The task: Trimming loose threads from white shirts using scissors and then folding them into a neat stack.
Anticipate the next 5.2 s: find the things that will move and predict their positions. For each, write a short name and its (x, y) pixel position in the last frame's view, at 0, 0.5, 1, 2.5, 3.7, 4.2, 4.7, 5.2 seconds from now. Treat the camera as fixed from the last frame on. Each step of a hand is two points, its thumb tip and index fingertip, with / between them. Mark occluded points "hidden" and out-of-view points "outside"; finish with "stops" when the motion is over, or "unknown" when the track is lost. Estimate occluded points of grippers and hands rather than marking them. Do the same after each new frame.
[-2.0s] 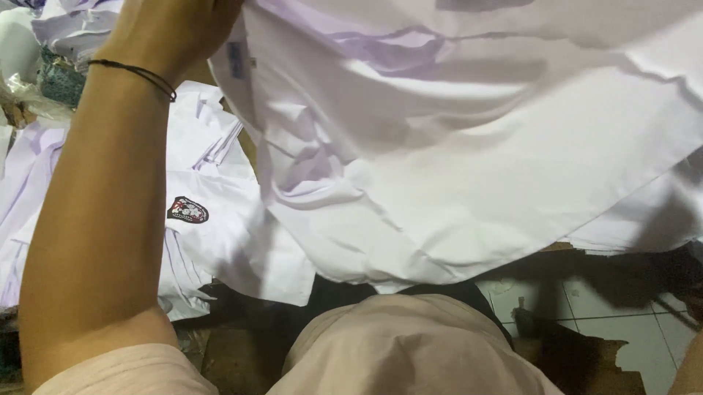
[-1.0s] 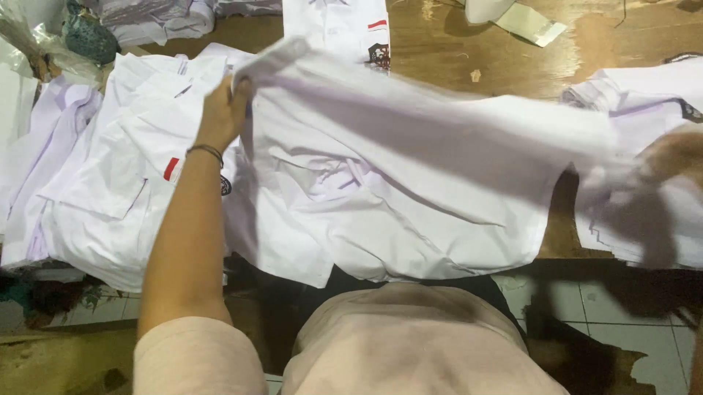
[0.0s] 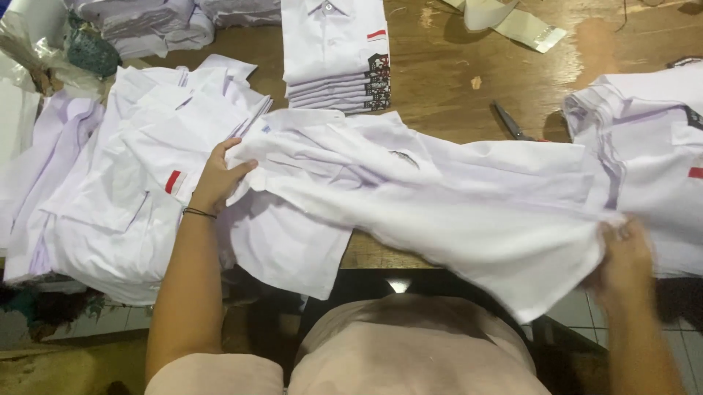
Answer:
white shirt with pocket badge: (412, 203) (434, 191) (411, 189) (407, 205) (414, 206) stops
left hand: (254, 162)/(240, 141) (284, 255)/(288, 211) (298, 244)/(287, 215) (309, 233)/(317, 227) (320, 237)/(324, 236) (324, 238)/(329, 237) (331, 237)/(331, 233) (324, 234)/(331, 234)
right hand: (599, 227)/(604, 218) (596, 141)/(611, 123) (344, 122)/(343, 114) (323, 229)/(326, 226) (330, 236)/(331, 233) (327, 234)/(329, 234) (332, 242)/(331, 234) (331, 240)/(334, 232)

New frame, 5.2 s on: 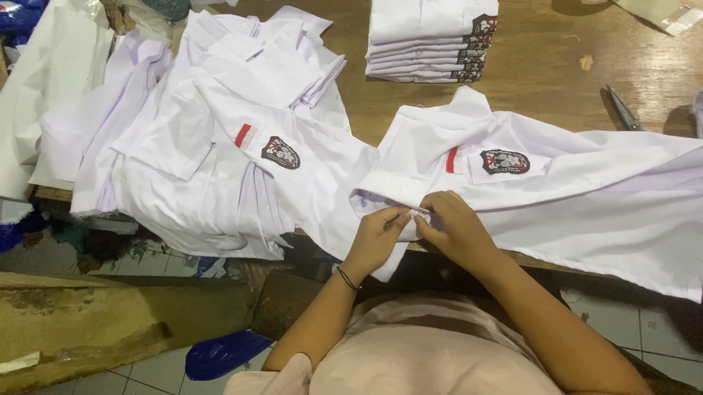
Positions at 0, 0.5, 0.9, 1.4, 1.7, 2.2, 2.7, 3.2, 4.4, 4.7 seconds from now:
left hand: (411, 212)/(416, 213) (416, 215)/(412, 203) (418, 210)/(413, 201) (418, 205)/(414, 202) (419, 201)/(414, 195) (417, 198)/(413, 191) (419, 197)/(421, 189) (414, 198)/(418, 195) (412, 221)/(408, 219) (404, 221)/(407, 216)
right hand: (417, 220)/(422, 211) (418, 218)/(418, 215) (429, 208)/(426, 210) (424, 200)/(424, 201) (428, 196)/(423, 198) (424, 195)/(424, 199) (431, 203)/(436, 188) (427, 196)/(435, 180) (418, 224)/(415, 222) (419, 223)/(414, 218)

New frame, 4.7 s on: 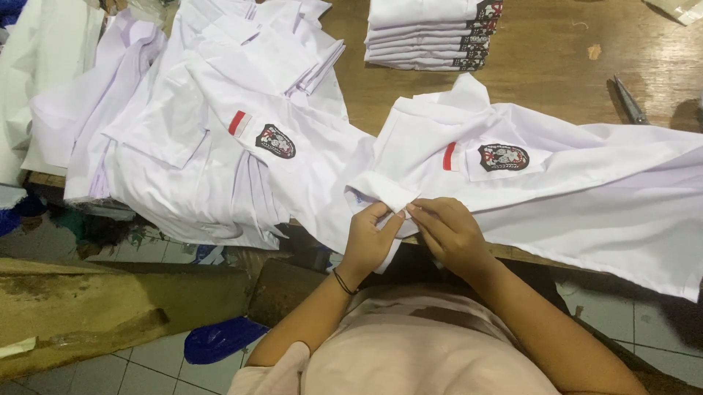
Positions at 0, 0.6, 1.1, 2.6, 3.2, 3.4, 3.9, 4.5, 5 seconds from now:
left hand: (400, 213)/(404, 208) (401, 207)/(404, 201) (385, 186)/(382, 189) (420, 215)/(420, 205) (424, 210)/(425, 208) (425, 209)/(426, 209) (422, 209)/(425, 209) (427, 209)/(432, 195) (432, 203)/(428, 205)
right hand: (415, 217)/(410, 211) (416, 214)/(415, 206) (469, 239)/(493, 225) (433, 204)/(430, 199) (434, 208)/(434, 200) (431, 207)/(431, 203) (435, 214)/(433, 206) (439, 208)/(438, 209) (440, 202)/(439, 201)

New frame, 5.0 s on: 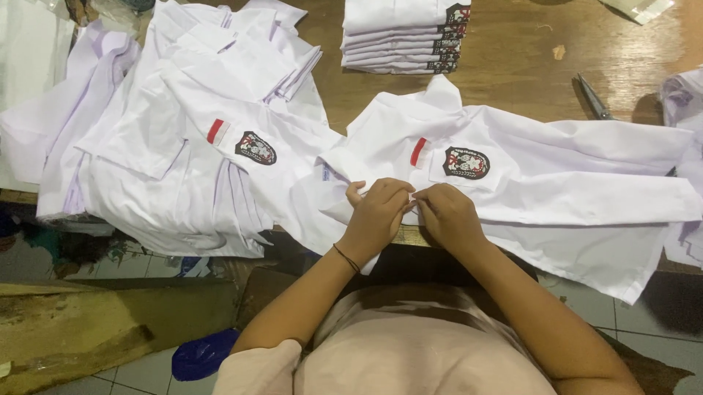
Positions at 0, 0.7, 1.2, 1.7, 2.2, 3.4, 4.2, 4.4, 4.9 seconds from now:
left hand: (410, 201)/(407, 204) (408, 196)/(404, 196) (451, 215)/(451, 207) (464, 201)/(468, 199) (473, 214)/(473, 210) (472, 214)/(472, 212) (462, 219)/(468, 217) (464, 218)/(468, 211) (462, 218)/(462, 215)
right hand: (419, 200)/(418, 199) (427, 199)/(435, 195) (451, 238)/(462, 229) (477, 230)/(473, 224) (472, 236)/(471, 223) (473, 225)/(477, 223) (474, 219)/(477, 217) stops

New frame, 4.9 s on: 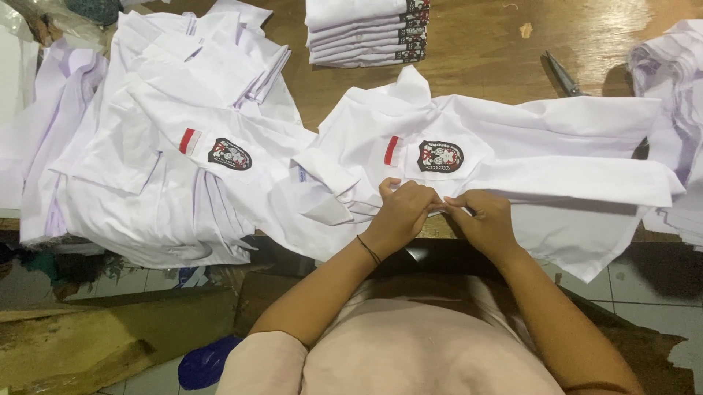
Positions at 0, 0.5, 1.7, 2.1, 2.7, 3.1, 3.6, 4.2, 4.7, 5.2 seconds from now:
white shirt with pocket badge: (467, 177) (466, 175) (465, 175) (465, 175) (468, 176) (465, 170) (473, 172) (472, 170) (479, 172) (480, 172)
left hand: (435, 206)/(435, 203) (436, 205)/(432, 192) (435, 203)/(433, 206) (438, 205)/(435, 200) (428, 207)/(433, 201) (409, 179)/(416, 182) (461, 203)/(467, 187) (475, 194)/(469, 191) (491, 203)/(487, 199) (494, 209)/(492, 205)
right hand: (442, 203)/(450, 205) (443, 204)/(449, 203) (441, 203)/(444, 202) (441, 203)/(441, 200) (452, 220)/(449, 204) (518, 240)/(515, 219) (533, 239)/(535, 235) (469, 223)/(472, 215) (485, 218)/(490, 212) (492, 218)/(495, 215)

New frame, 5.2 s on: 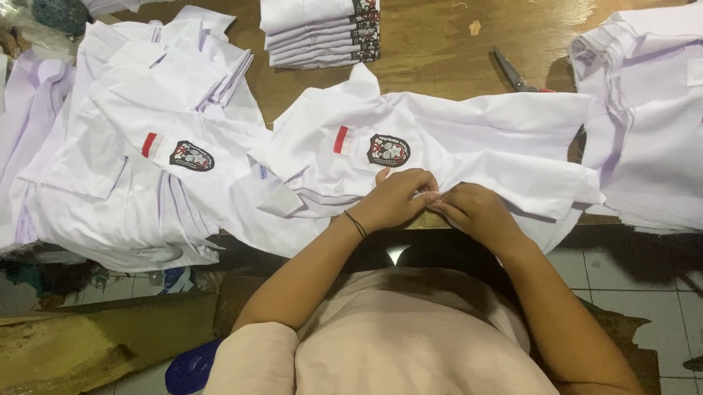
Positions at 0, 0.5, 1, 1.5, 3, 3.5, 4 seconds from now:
right hand: (434, 206)/(439, 202) (437, 199)/(445, 185) (437, 193)/(440, 188) (436, 189)/(441, 189) (438, 192)/(437, 187) (438, 192)/(445, 195) (437, 188)/(440, 195)

